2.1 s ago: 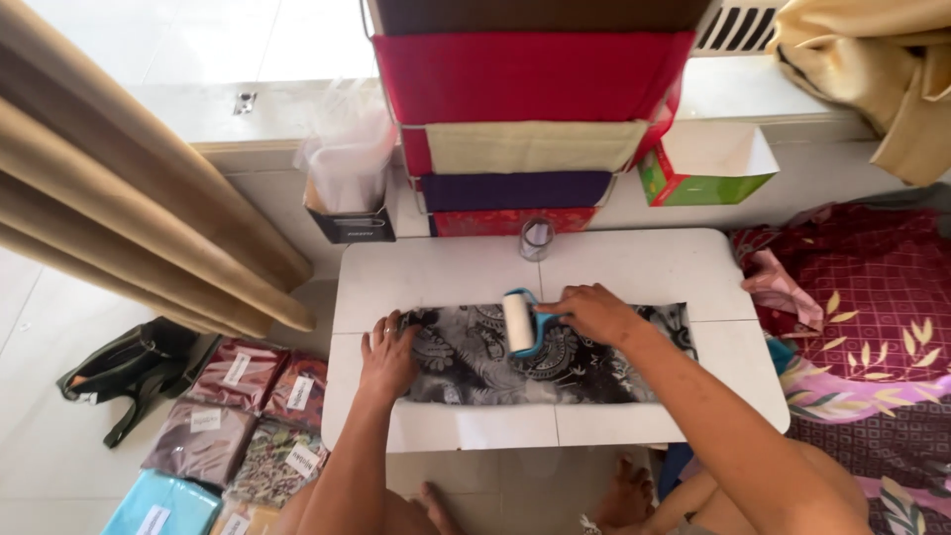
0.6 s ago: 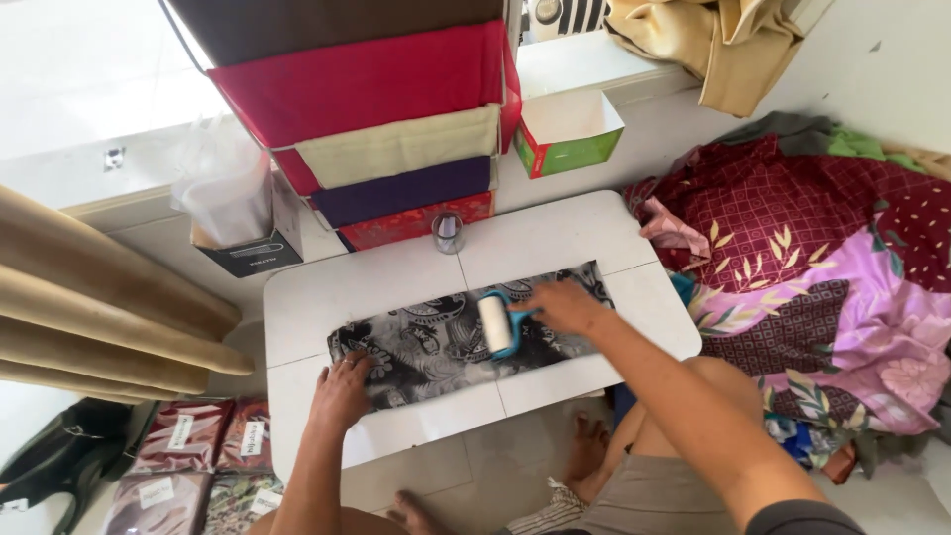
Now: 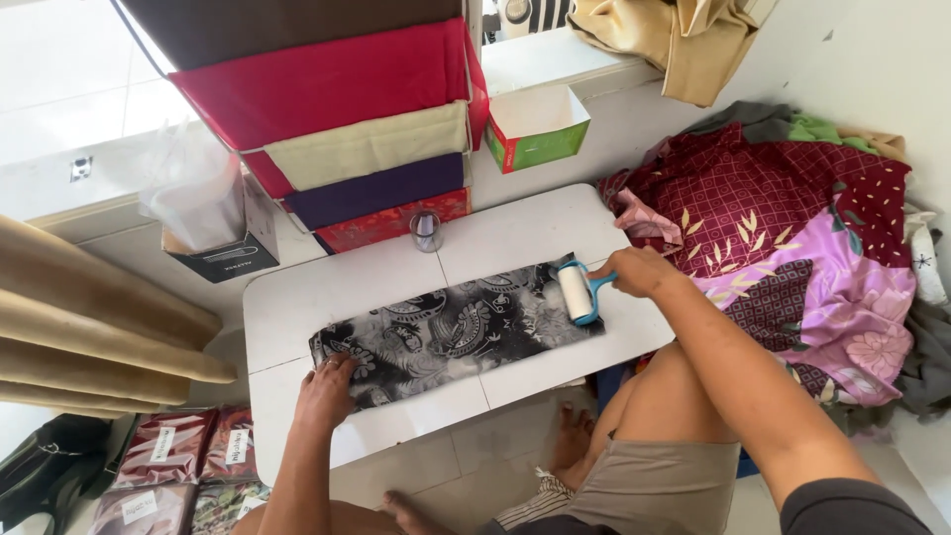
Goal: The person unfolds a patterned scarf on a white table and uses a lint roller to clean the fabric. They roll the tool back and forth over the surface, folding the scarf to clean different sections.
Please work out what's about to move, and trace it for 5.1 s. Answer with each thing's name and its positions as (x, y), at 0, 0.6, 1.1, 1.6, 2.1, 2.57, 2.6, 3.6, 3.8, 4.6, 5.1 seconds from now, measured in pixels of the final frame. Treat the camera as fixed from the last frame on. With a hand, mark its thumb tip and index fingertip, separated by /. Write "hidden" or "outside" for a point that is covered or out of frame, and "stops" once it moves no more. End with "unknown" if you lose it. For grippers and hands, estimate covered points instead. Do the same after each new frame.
blue-handled lint roller: (581, 293) (556, 271) (571, 313) (481, 317) (572, 294) (450, 335) (440, 339) (357, 366) (344, 363) (350, 347) (479, 300)
left hand: (345, 403)/(354, 365) (348, 404)/(353, 366) (347, 393)/(358, 376) (348, 399)/(362, 391) (336, 391)/(353, 380) (316, 386)/(315, 364) (314, 386)/(313, 364) (307, 380)/(299, 353) (305, 380)/(297, 354) (321, 368)/(325, 349) (352, 396)/(351, 355)
right hand: (616, 287)/(596, 281) (582, 274)/(582, 270) (596, 308)/(600, 304) (515, 316)/(491, 305) (608, 289)/(584, 286) (478, 324)/(459, 323) (467, 327)/(449, 326) (372, 380)/(369, 360) (359, 390)/(359, 363) (382, 331)/(358, 336) (508, 298)/(492, 293)

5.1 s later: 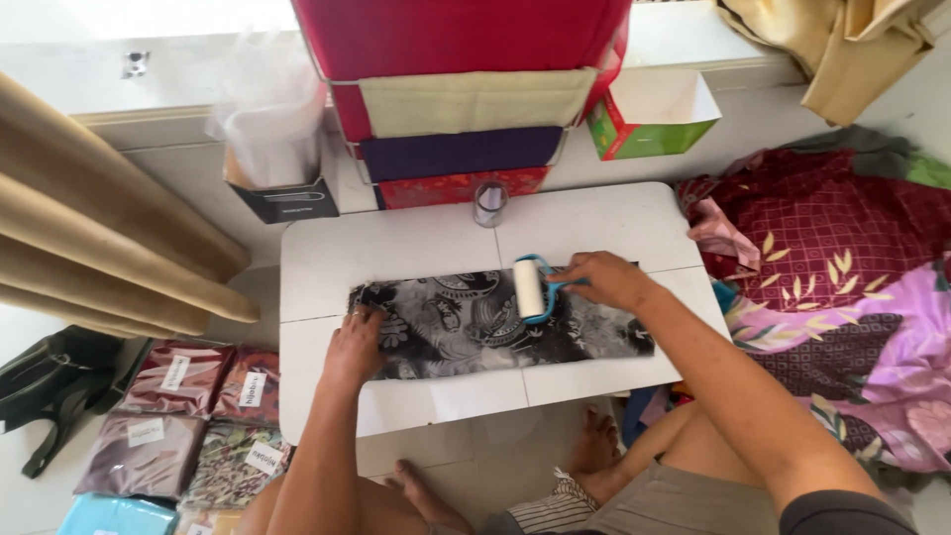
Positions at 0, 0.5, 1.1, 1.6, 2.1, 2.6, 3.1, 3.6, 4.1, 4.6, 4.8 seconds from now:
blue-handled lint roller: (533, 288) (569, 295) (646, 292) (628, 268) (620, 254) (610, 288) (529, 311) (642, 302) (491, 329) (395, 323) (374, 324)
left hand: (378, 362)/(382, 318) (378, 367)/(379, 321) (378, 367)/(375, 327) (378, 367)/(378, 336) (383, 364)/(377, 337) (386, 365)/(378, 338) (377, 372)/(375, 336) (375, 365)/(380, 338) (366, 349)/(366, 323) (351, 347)/(355, 321) (345, 342)/(354, 324)
right hand: (566, 292)/(549, 284) (598, 293)/(580, 284) (673, 306)/(657, 291) (638, 284)/(636, 271) (630, 268)/(628, 252) (622, 317)/(618, 294) (564, 311)/(541, 298) (682, 304)/(660, 292) (525, 326)/(502, 316) (426, 322)/(404, 312) (407, 318)/(384, 309)

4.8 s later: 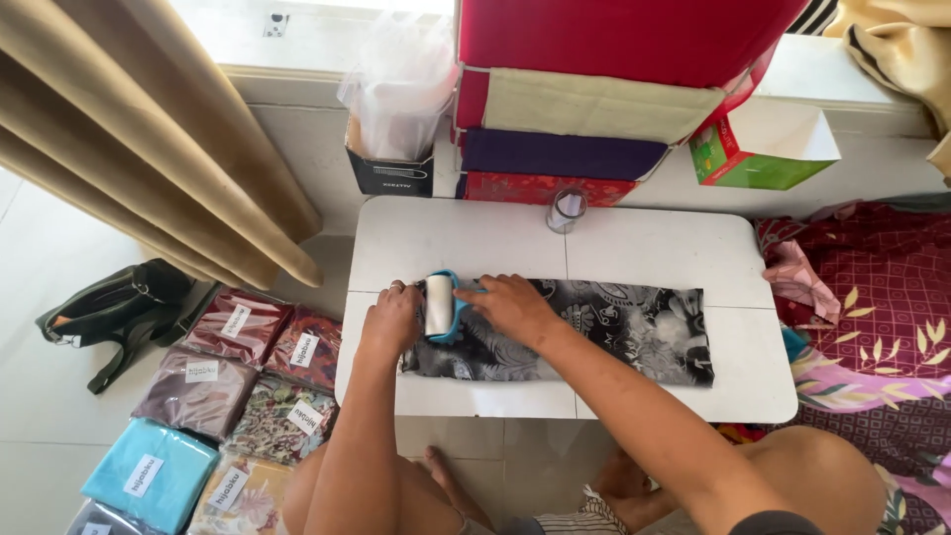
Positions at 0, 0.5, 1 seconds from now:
blue-handled lint roller: (443, 305) (535, 298) (693, 301)
right hand: (476, 305)/(455, 292) (572, 304)/(549, 289) (733, 306)/(706, 293)

